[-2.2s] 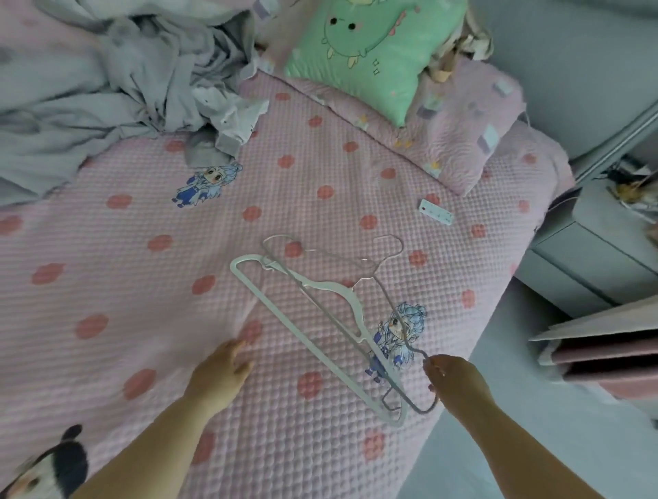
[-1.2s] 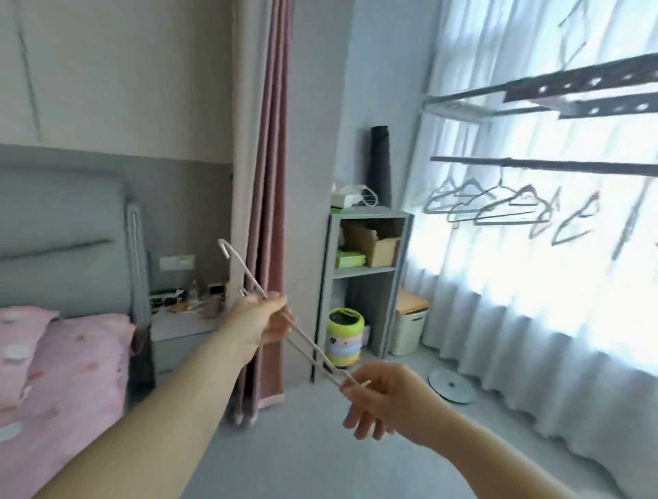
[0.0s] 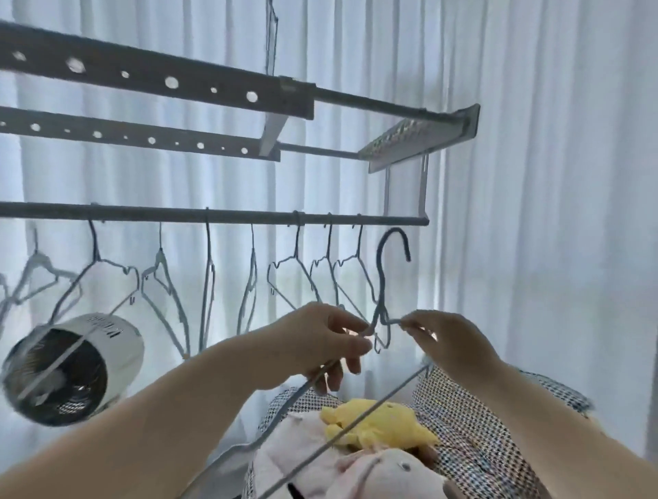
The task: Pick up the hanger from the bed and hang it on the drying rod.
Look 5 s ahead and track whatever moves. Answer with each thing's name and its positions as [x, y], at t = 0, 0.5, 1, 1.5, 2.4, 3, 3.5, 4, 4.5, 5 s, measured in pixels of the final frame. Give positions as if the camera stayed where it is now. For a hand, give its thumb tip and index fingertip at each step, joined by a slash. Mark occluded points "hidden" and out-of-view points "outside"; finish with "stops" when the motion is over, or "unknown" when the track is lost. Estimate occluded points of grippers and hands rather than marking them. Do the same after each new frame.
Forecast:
gray metal wire hanger: [344, 386] [508, 286] [463, 268] [453, 273] [447, 306] stops
left hand: [368, 342]/[377, 335] [426, 273]/[440, 269] [406, 240]/[418, 237] [400, 255]/[408, 250] [415, 241]/[402, 252] outside unknown
right hand: [402, 323]/[393, 320] [450, 275]/[441, 275] [425, 241]/[416, 219] [428, 241]/[416, 222] [434, 240]/[425, 220] [302, 348]/[275, 360] unknown

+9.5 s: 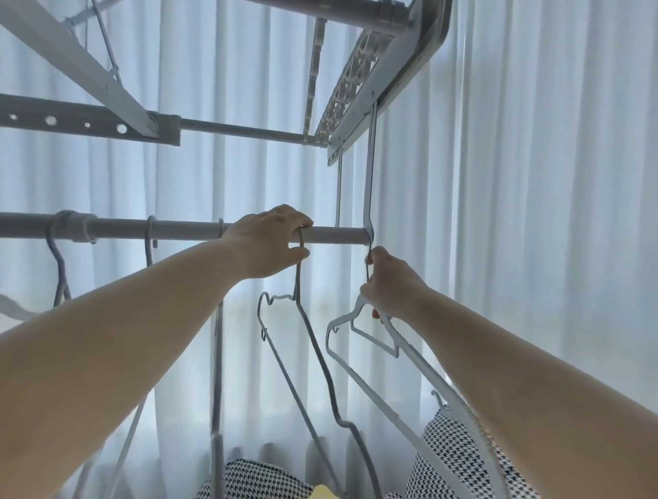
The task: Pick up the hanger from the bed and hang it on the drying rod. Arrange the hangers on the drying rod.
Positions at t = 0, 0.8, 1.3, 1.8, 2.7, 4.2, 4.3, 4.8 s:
gray metal wire hanger: [311, 365] [311, 365] [311, 365] [311, 365] [311, 365] [305, 387] stops
white plastic hanger: [396, 365] [397, 367] [390, 368] [392, 375] [373, 380] stops
gray metal wire hanger: [218, 376] [218, 376] [218, 376] [218, 376] [218, 376] [225, 388] [222, 389] [210, 383]
left hand: [310, 244]/[313, 221] [309, 253]/[311, 208] [306, 260]/[302, 210] [252, 356]/[210, 303] outside/[233, 430] outside outside unknown
right hand: [376, 281]/[365, 267] [382, 334]/[394, 300] [446, 496]/[471, 432] [447, 491]/[419, 415] outside/[382, 415] outside outside outside

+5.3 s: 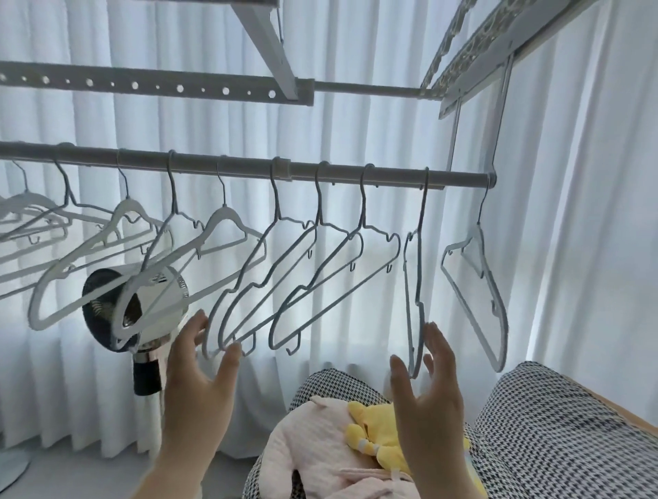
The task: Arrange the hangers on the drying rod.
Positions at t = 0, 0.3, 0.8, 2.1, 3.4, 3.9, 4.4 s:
gray metal wire hanger: [415, 293] [414, 290] [424, 286] [399, 285] stops
gray metal wire hanger: [341, 283] [341, 283] [341, 283] [364, 287] [376, 287] stops
gray metal wire hanger: [293, 280] [293, 280] [293, 280] [293, 280] [293, 280] [293, 280] [309, 283]
gray metal wire hanger: [257, 280] [252, 282] [259, 279] [261, 280] [262, 279] [249, 275] [239, 276]
left hand: [238, 342]/[209, 305] [242, 331]/[222, 301] [273, 337]/[264, 328] [264, 343]/[265, 335] [260, 338]/[259, 330] [249, 332]/[241, 332] [220, 334]/[210, 326]
right hand: [398, 369]/[420, 310] [385, 352]/[397, 312] [426, 353]/[428, 325] [358, 345]/[359, 300] [395, 340]/[407, 313] [287, 346]/[303, 302] [259, 330]/[287, 291]

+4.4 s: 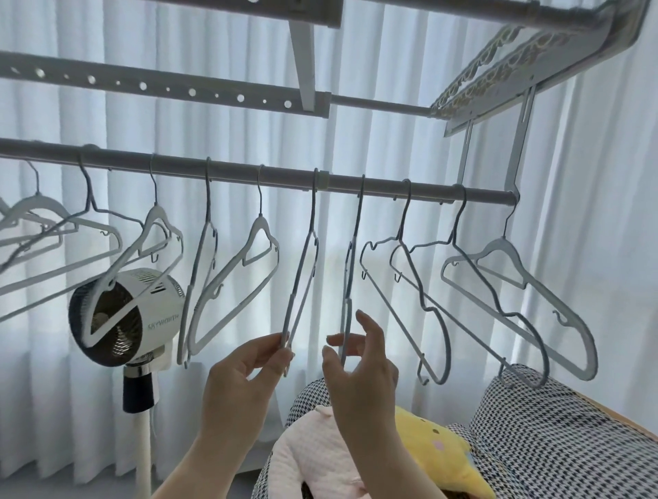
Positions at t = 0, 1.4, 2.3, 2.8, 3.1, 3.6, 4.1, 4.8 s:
gray metal wire hanger: [349, 293] [361, 296] stops
gray metal wire hanger: [301, 288] [302, 288] [306, 292] [310, 295] [313, 295] stops
left hand: [290, 348]/[290, 340] [299, 352]/[298, 342] [307, 351]/[299, 330] [307, 349]/[304, 330] [315, 346]/[308, 328] [315, 348]/[313, 333] [312, 351]/[309, 335] [307, 359]/[304, 342]
right hand: [324, 342]/[348, 303] [369, 342]/[371, 320] [443, 355]/[446, 316] [535, 343]/[554, 328] [538, 351]/[537, 337] [528, 357]/[520, 351] [538, 341]/[540, 324] [472, 350]/[481, 328]

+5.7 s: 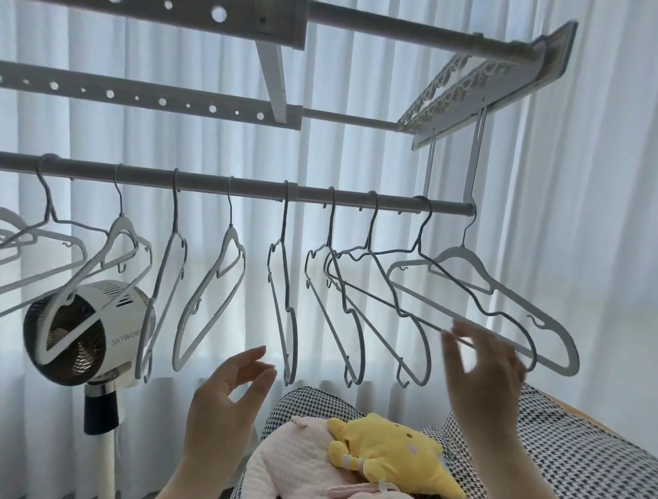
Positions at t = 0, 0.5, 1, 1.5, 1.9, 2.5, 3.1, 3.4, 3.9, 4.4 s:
gray metal wire hanger: [283, 307] [283, 307] [283, 307] [283, 307] [283, 307] [283, 307] [283, 307] [283, 307] [270, 298] [274, 302]
left hand: [273, 371]/[271, 356] [279, 297]/[294, 290] [353, 191]/[354, 188] [387, 200]/[379, 180] [380, 206]/[369, 195] [378, 205]/[368, 194] [319, 175]/[312, 164] [223, 209]/[218, 204] [212, 281]/[199, 264] [185, 291]/[172, 306]
right hand: [440, 331]/[444, 331] [482, 266]/[485, 259] [436, 200]/[424, 193] [413, 198]/[399, 200] [412, 203]/[399, 205] [409, 204]/[404, 202] [378, 193]/[373, 169] [314, 181]/[306, 164] [274, 190]/[268, 183] [276, 195]/[268, 186]

